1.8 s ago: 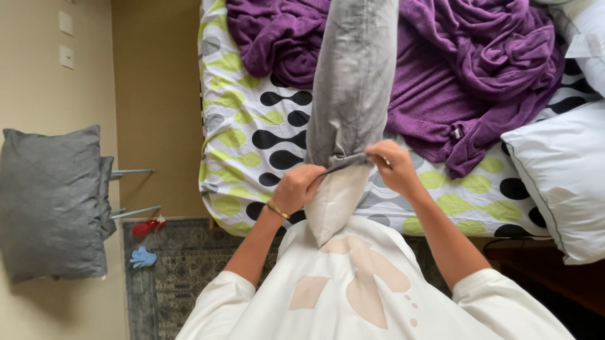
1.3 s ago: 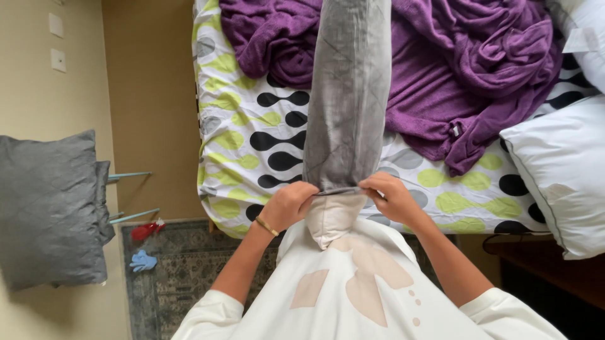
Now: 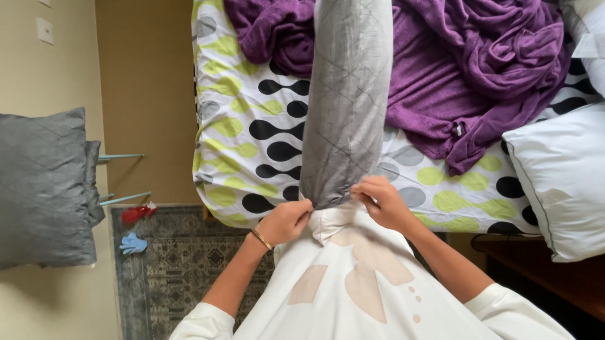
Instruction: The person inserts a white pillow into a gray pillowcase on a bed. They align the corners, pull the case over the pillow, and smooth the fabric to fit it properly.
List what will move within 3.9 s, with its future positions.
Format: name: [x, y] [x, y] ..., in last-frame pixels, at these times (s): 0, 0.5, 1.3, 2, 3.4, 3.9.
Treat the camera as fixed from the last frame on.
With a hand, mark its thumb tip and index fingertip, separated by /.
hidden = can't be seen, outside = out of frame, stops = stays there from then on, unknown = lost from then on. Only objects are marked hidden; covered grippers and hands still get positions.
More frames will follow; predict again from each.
gray pillowcase: [349, 99] [344, 95] [334, 72] [335, 58] [330, 71] [337, 68]
white pillow being cased: [332, 223] [321, 217] [301, 174] [333, 143] [327, 163] [339, 153]
left hand: [307, 215]/[310, 213] [299, 200]/[300, 194] [303, 46]/[307, 61] [309, 137]/[301, 117] [301, 150]/[300, 153] [283, 143]/[279, 129]
right hand: [353, 193]/[351, 198] [349, 200]/[346, 195] [353, 147]/[347, 137] [354, 116]/[347, 113] [351, 150]/[345, 150] [395, 127]/[395, 113]

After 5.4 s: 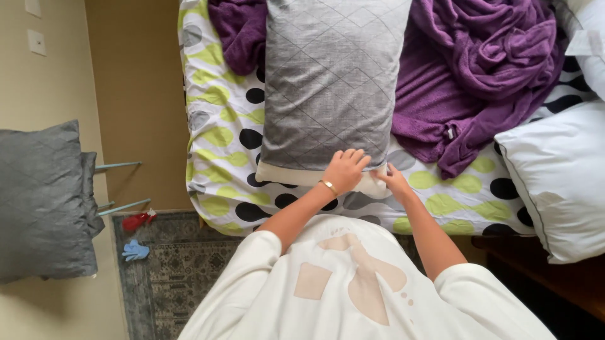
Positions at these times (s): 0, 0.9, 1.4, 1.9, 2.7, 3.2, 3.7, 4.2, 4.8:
gray pillowcase: [333, 80] [321, 65] [315, 64] [331, 74] [301, 73] [305, 83] [314, 90] [317, 101] [323, 112]
white pillow being cased: [302, 177] [313, 155] [313, 177] [335, 188] [324, 195] [324, 223] [340, 223] [341, 236] [357, 240]
left hand: [360, 172]/[369, 156] [293, 132]/[298, 116] [301, 133]/[302, 118] [305, 154]/[312, 142] [297, 161]/[301, 150] [310, 182]/[321, 172] [318, 200]/[326, 200] [323, 217]/[325, 223] [330, 249]/[330, 254]
right hand: [368, 172]/[380, 162] [296, 151]/[315, 150] [331, 159]/[327, 163] [355, 158]/[350, 160] [349, 167]/[339, 166] [347, 205]/[346, 210] [365, 200]/[357, 202] [364, 224]/[359, 232] [369, 213]/[369, 223]

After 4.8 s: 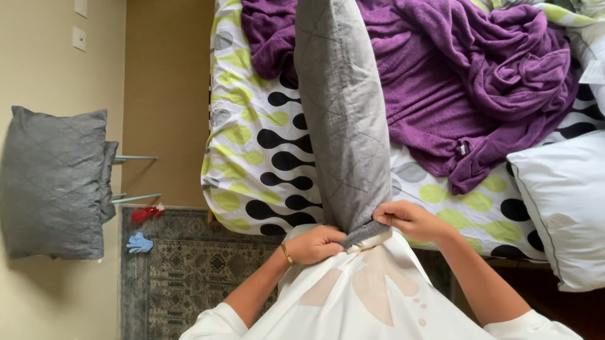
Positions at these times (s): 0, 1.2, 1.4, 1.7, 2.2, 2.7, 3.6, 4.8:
gray pillowcase: [345, 115] [334, 72] [346, 61] [364, 61] [355, 67] [349, 79] [348, 87] [350, 81]
white pillow being cased: [367, 243] [299, 182] [361, 162] [384, 153] [342, 157] [344, 175] [345, 177] [347, 172]
left hand: [340, 248]/[339, 254] [305, 68]/[299, 63] [284, 59]/[279, 59] [317, 147]/[320, 129] [311, 144]/[313, 141] [311, 166]/[317, 166] [313, 176]/[314, 173] [293, 176]/[298, 159]
right hand: [381, 218]/[380, 227] [326, 161]/[318, 163] [314, 132]/[304, 131] [343, 152]/[331, 142] [366, 145]/[362, 144] [370, 162]/[369, 164] [368, 169]/[363, 167] [377, 165]/[378, 157]

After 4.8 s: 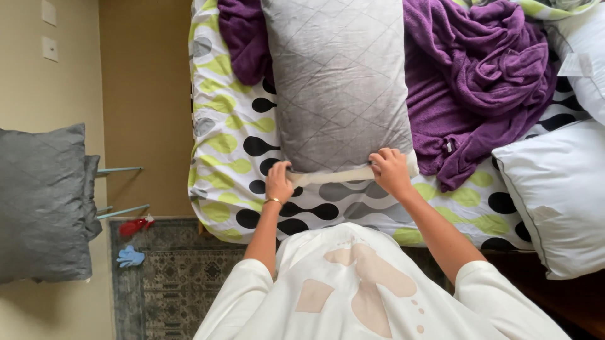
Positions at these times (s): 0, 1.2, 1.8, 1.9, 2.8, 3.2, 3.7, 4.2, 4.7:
gray pillowcase: [338, 83] [382, 73] [379, 77] [381, 78] [404, 87] [398, 108] [380, 121] [390, 108] [387, 124]
white pillow being cased: [340, 175] [384, 172] [381, 178] [386, 178] [376, 195] [356, 236] [338, 255] [346, 229] [342, 251]
left hand: [286, 181]/[291, 164] [386, 149]/[396, 140] [391, 153]/[400, 146] [393, 156]/[400, 148] [351, 171]/[357, 173] [337, 216]/[334, 225] [315, 232]/[310, 232] [326, 205]/[319, 210] [323, 225]/[319, 231]
right hand: [370, 166]/[371, 159] [387, 152]/[400, 138] [389, 161]/[397, 146] [394, 156]/[398, 150] [397, 177]/[394, 179] [382, 216]/[370, 214] [351, 246]/[357, 254] [375, 209]/[367, 199] [363, 224]/[373, 235]

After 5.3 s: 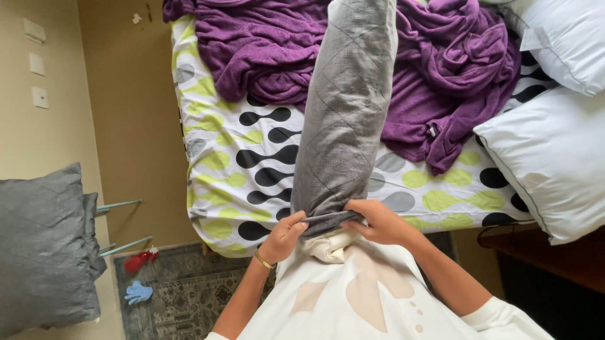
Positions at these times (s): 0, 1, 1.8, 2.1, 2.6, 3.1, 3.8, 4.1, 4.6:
gray pillowcase: [347, 111] [316, 64] [313, 60] [301, 62] [302, 67] [297, 73] [294, 73] [308, 74] [303, 60]
white pillow being cased: [330, 247] [317, 185] [334, 141] [323, 143] [309, 159] [314, 167] [312, 173] [310, 175] [307, 149]
left hand: [304, 220]/[303, 235] [278, 134]/[273, 126] [325, 152]/[325, 141] [283, 138]/[274, 120] [261, 147]/[267, 140] [275, 174]/[283, 170] [278, 183]/[285, 182] [275, 181]/[272, 169] [289, 147]/[277, 133]
right hand: [345, 226]/[348, 218] [310, 121]/[307, 134] [384, 134]/[384, 131] [363, 126]/[364, 114] [350, 151]/[351, 145] [341, 147]/[336, 142] [324, 154]/[318, 153] [330, 164]/[326, 164] [324, 139]/[327, 110]

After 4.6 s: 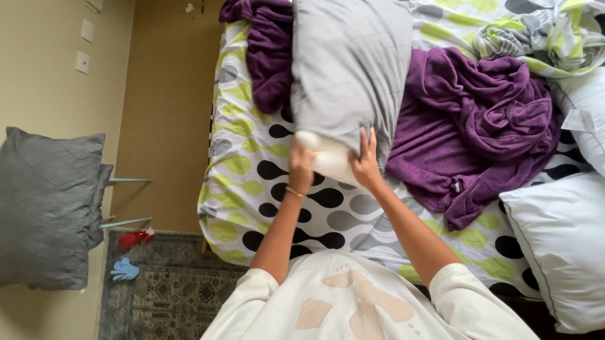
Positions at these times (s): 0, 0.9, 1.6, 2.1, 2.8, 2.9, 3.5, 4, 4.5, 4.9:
gray pillowcase: [350, 74] [372, 73] [381, 67] [358, 96] [357, 115] [350, 129] [368, 128] [367, 141] [376, 136] [374, 130]
white pillow being cased: [331, 160] [336, 159] [362, 168] [340, 227] [348, 263] [340, 275] [355, 270] [352, 286] [357, 279] [350, 267]
left hand: [314, 153]/[305, 137] [369, 165]/[373, 153] [350, 145]/[356, 140] [326, 187]/[335, 186] [321, 230]/[335, 227] [328, 246]/[338, 243] [334, 252]/[340, 250] [343, 271]/[332, 279] [352, 266]/[338, 276] [337, 242]/[334, 238]
right hand: [349, 153]/[360, 127] [372, 144]/[368, 151] [377, 138]/[372, 137] [353, 215]/[346, 217] [367, 248]/[358, 246] [355, 272]/[358, 276] [369, 253]/[365, 240] [366, 279]/[365, 274] [378, 270]/[367, 254] [375, 245]/[369, 231]

